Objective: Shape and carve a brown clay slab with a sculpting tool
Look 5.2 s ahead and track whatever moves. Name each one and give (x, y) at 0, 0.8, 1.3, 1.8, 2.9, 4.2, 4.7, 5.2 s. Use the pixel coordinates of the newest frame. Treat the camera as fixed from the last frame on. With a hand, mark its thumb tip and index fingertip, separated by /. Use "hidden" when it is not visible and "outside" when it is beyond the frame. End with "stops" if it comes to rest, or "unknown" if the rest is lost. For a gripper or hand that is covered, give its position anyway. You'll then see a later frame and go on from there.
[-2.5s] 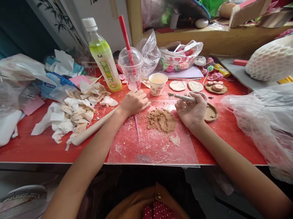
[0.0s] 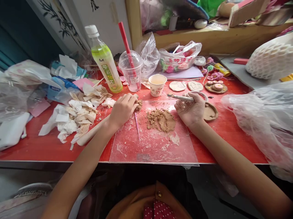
left hand: (138, 104)/(137, 102) (138, 105)/(139, 102) (141, 107)/(143, 99) (154, 121)/(160, 110) (153, 128)/(152, 116) (150, 129)/(155, 108) (161, 123)/(164, 108) (163, 127)/(166, 110)
right hand: (189, 93)/(192, 101) (189, 93)/(192, 100) (187, 94)/(190, 99) (186, 94)/(187, 100) (187, 91)/(187, 98) (185, 93)/(185, 98) stops

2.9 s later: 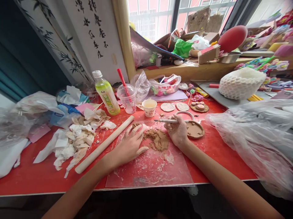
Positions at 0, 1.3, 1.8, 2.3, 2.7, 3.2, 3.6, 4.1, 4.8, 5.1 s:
left hand: (148, 149)/(147, 137) (146, 150)/(149, 129) (155, 143)/(157, 128) (158, 147)/(160, 130) (155, 150)/(160, 129) (155, 138)/(159, 130) (144, 142)/(151, 126) (150, 134)/(154, 125) (162, 142)/(146, 135) (146, 109)/(148, 110)

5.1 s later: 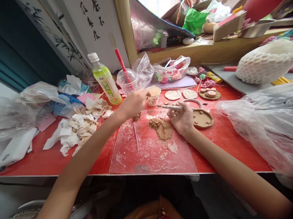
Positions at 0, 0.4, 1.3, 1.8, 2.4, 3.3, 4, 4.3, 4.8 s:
left hand: (148, 96)/(151, 97) (150, 94)/(153, 98) (147, 129)/(161, 124) (150, 129)/(162, 122) (149, 128)/(158, 122) (164, 126)/(149, 122) (156, 121)/(150, 123) (158, 121)/(150, 123) (161, 124)/(151, 122)

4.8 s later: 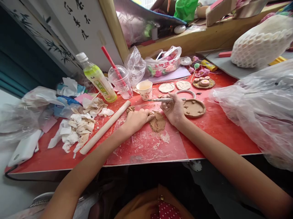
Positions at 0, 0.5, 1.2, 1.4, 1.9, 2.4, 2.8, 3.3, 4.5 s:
left hand: (154, 117)/(145, 116) (149, 114)/(145, 118) (144, 111)/(140, 115) (131, 103)/(128, 107) (136, 109)/(132, 109) (137, 110)/(132, 110) (130, 105)/(127, 105) (144, 117)/(147, 114) (142, 115)/(147, 108)
right hand: (169, 94)/(169, 98) (170, 93)/(170, 99) (169, 92)/(170, 98) (169, 92)/(171, 98) (170, 93)/(169, 98) (169, 93)/(169, 99) (168, 93)/(169, 99) (168, 92)/(170, 98) (158, 99)/(160, 107)

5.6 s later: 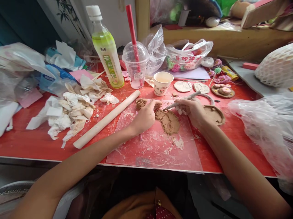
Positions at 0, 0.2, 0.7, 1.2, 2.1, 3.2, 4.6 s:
gray sculpting tool: (182, 100) (182, 101) (187, 101) (187, 101) (179, 104) (190, 98) (186, 104)
left hand: (153, 113)/(164, 106) (153, 112)/(164, 106) (153, 113)/(164, 107) (154, 113)/(164, 107) (154, 111)/(164, 106) (145, 104)/(151, 104) (154, 115)/(164, 111)
right hand: (176, 101)/(175, 106) (177, 100)/(176, 106) (183, 99)/(184, 103) (182, 101)/(182, 105) (172, 104)/(174, 111) (190, 93)/(188, 97) (178, 105)/(176, 107)

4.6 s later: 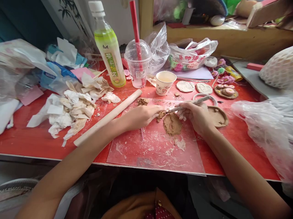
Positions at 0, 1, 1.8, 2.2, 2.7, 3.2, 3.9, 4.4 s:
gray sculpting tool: (189, 105) (186, 106) (184, 105) (187, 101) (190, 100) (188, 101) (184, 103) (182, 101)
left hand: (156, 115)/(166, 111) (154, 113)/(166, 109) (162, 114)/(167, 108) (150, 97)/(155, 94) (144, 105)/(153, 102) (154, 105)/(164, 100) (156, 111)/(159, 110) (152, 109)/(156, 107)
right hand: (181, 105)/(178, 107) (176, 106)/(175, 112) (174, 104)/(171, 108) (186, 98)/(183, 99) (188, 96)/(186, 99) (182, 100)/(184, 106) (177, 102)/(178, 111) (178, 99)/(176, 109)

